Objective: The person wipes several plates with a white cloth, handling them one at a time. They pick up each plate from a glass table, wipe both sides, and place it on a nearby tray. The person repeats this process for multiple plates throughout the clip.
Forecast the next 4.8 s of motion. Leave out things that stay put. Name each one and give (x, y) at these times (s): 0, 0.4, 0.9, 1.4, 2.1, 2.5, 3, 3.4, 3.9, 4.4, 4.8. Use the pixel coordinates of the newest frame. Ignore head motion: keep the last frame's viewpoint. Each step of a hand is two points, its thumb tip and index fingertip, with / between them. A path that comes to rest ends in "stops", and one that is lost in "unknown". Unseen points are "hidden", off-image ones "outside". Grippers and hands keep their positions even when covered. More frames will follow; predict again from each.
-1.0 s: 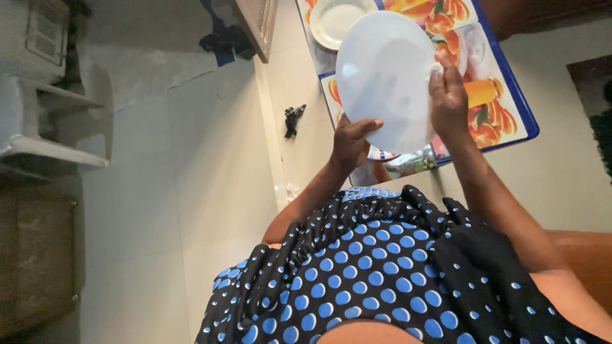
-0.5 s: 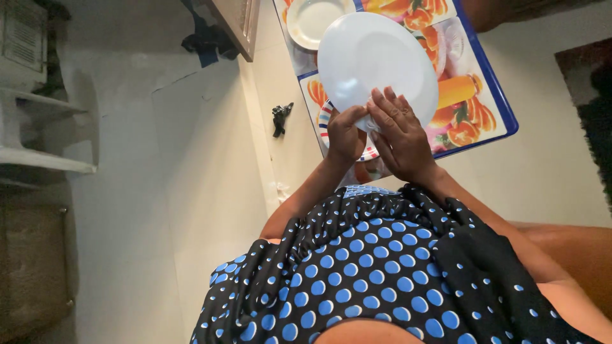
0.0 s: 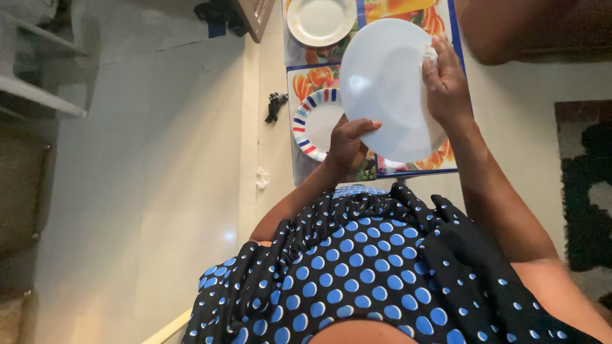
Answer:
white plate with blue floral rim: (394, 90) (403, 81) (396, 69) (423, 76) (531, 31) (492, 47) (489, 58) (480, 64) (480, 64) (472, 69) (464, 65)
small white cloth: (430, 55) (437, 64) (446, 74) (496, 52) hidden hidden (564, 48) (564, 48) (570, 36) (562, 49) (550, 43)
left hand: (369, 125)/(371, 118) (361, 94)/(383, 83) (343, 87)/(369, 72) (388, 114)/(381, 92) (514, 91)/(546, 56) (485, 94)/(502, 66) (460, 99)/(430, 62) (417, 84)/(423, 76) (420, 99)/(424, 90) (418, 108)/(419, 97) (415, 103)/(412, 93)
right hand: (424, 62)/(432, 38) (375, 100)/(369, 73) (443, 85)/(448, 60) (490, 40)/(476, 48) outside (550, 38)/(525, 30) (549, 51)/(525, 43) (545, 44)/(524, 43) (546, 39)/(540, 38) (537, 61)/(532, 54) (523, 63)/(520, 53)

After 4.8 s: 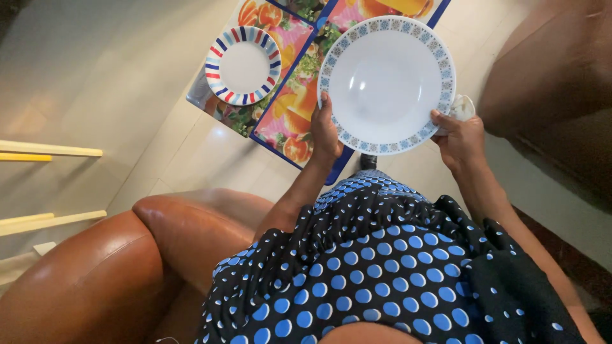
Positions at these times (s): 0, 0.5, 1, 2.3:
white plate with blue floral rim: (386, 85) (376, 76) (369, 71) (329, 90)
small white cloth: (462, 108) (449, 98) (440, 83) (371, 79)
left hand: (323, 96)/(334, 86) (319, 87)/(326, 78) (321, 86)/(322, 78) (300, 113)/(297, 114)
right hand: (433, 113)/(438, 103) (424, 106)/(428, 95) (415, 94)/(419, 82) (363, 90)/(364, 82)

